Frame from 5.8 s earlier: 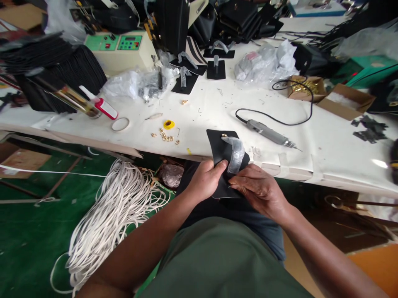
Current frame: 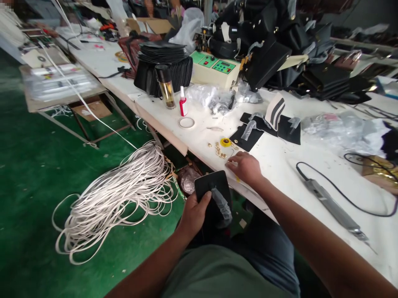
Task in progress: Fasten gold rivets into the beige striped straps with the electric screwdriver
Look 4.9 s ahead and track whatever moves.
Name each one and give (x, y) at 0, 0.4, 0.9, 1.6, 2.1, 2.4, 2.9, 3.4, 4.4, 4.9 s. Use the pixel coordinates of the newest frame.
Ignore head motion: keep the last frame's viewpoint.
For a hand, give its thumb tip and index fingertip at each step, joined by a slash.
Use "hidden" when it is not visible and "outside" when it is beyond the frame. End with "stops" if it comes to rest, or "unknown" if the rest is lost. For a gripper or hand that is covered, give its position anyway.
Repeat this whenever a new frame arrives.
black panel with beige striped back: (215, 201) (218, 197) (237, 194) (255, 199) (255, 202) (254, 202) (258, 200) (279, 219) (283, 226) (278, 224)
gold ring rivet: hidden (238, 158) (243, 186) (262, 197) (263, 201) (259, 201) (260, 198) hidden hidden hidden
left hand: (211, 191)/(212, 190) (215, 187)/(216, 186) (236, 194)/(235, 193) (254, 204)/(253, 199) (255, 209)/(256, 207) (253, 210)/(256, 202) (255, 213)/(260, 202) (274, 233)/(280, 198) (295, 198)/(288, 186) (285, 192)/(285, 182)
right hand: (228, 163)/(229, 163) (237, 160)/(237, 159) (245, 190)/(243, 189) (264, 201)/(261, 202) (263, 204)/(260, 204) (260, 202)/(256, 203) (262, 208)/(260, 203) (285, 207)/(280, 214) (300, 203)/(296, 209) (294, 198)/(296, 202)

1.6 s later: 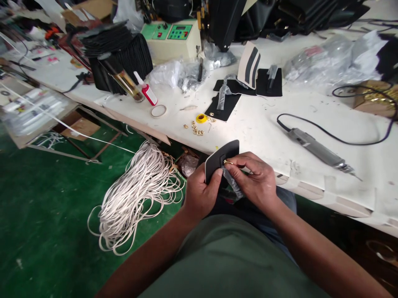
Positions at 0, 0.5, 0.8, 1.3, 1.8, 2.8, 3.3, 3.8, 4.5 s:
black panel with beige striped back: (223, 166) (222, 169) (221, 169) (224, 166) (249, 177) (260, 183) (260, 182) (260, 179) (254, 177)
left hand: (220, 171)/(222, 166) (222, 175)/(226, 173) (221, 176)/(224, 168) (224, 178)/(227, 167) (247, 191)/(246, 157) (269, 153)/(265, 144) (264, 151)/(265, 141) (262, 151)/(267, 140) (266, 151)/(267, 149)
right hand: (228, 165)/(226, 167) (228, 168)/(226, 169) (225, 167)/(223, 169) (228, 172)/(226, 168) (251, 165)/(250, 172) (273, 157)/(273, 163) (273, 153)/(275, 157) (271, 155)/(278, 159) (279, 150)/(283, 142)

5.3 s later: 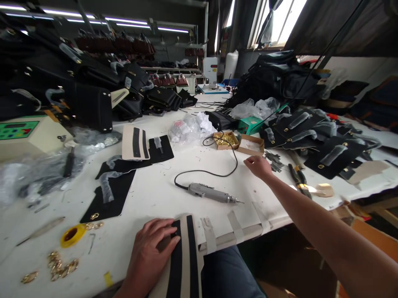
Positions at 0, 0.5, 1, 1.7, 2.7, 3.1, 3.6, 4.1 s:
black panel with beige striped back: (182, 263) (179, 241) (181, 250) (174, 283) (174, 290) (173, 284) stops

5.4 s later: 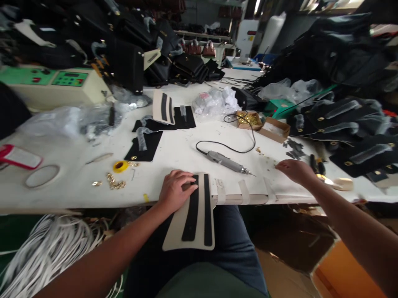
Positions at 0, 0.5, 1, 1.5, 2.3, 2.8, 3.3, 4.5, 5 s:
black panel with beige striped back: (192, 215) (196, 219) (197, 220) (198, 222) (198, 218) (197, 216) (197, 219) (198, 231) (199, 226)
grey electric screwdriver: (227, 162) (227, 162) (227, 162) (227, 162) (227, 162) (224, 163) (207, 150) hidden hidden
small gold backing plate: (275, 166) (271, 165) (191, 185) (192, 185) (192, 184) (193, 185) (192, 185) (188, 189) (192, 187)
left hand: (194, 185)/(194, 182) (195, 188)/(194, 185) (195, 189)/(194, 183) (195, 189)/(194, 183) (195, 189)/(194, 183) (195, 189)/(194, 184) (196, 189)/(194, 183) (180, 193)/(182, 189) unknown
right hand: (277, 167)/(278, 169) (271, 168)/(271, 169) (194, 184)/(195, 187) (194, 184)/(195, 186) (194, 184)/(197, 187) (224, 169)/(228, 161) (208, 153)/(205, 157) unknown

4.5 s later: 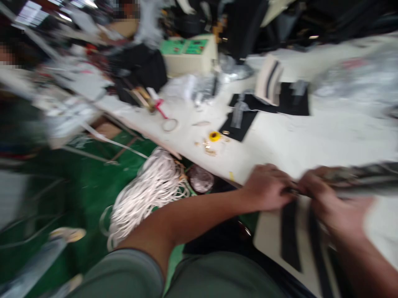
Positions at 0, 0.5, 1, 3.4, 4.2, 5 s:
black panel with beige striped back: (294, 244) (291, 237) (288, 231) (289, 208) (285, 212) (348, 292)
grey electric screwdriver: hidden hidden (379, 177) (343, 144) (364, 180) (364, 180)
gold ring rivet: hidden hidden hidden hidden (286, 191) (337, 256)

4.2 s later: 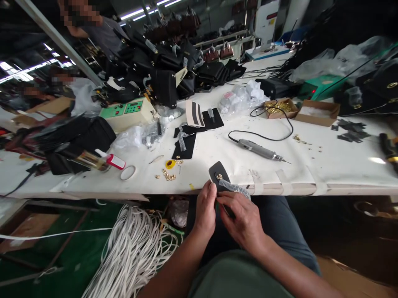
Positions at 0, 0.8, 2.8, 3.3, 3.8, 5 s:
black panel with beige striped back: (219, 189) (240, 203) (221, 166) (222, 164) (220, 158) (220, 158)
grey electric screwdriver: (259, 150) (259, 150) (259, 150) (259, 150) (250, 144) (275, 127)
gold ring rivet: (219, 176) (242, 192) (210, 151) (208, 152) (210, 149) (210, 149)
left hand: (215, 184)/(221, 181) (245, 209)/(247, 201) (208, 152)/(198, 146) (220, 170)/(217, 159) (215, 162)/(210, 155) (342, 169)/(328, 177)
right hand: (224, 207)/(216, 200) (253, 206)/(255, 206) (282, 184)/(288, 202) unknown

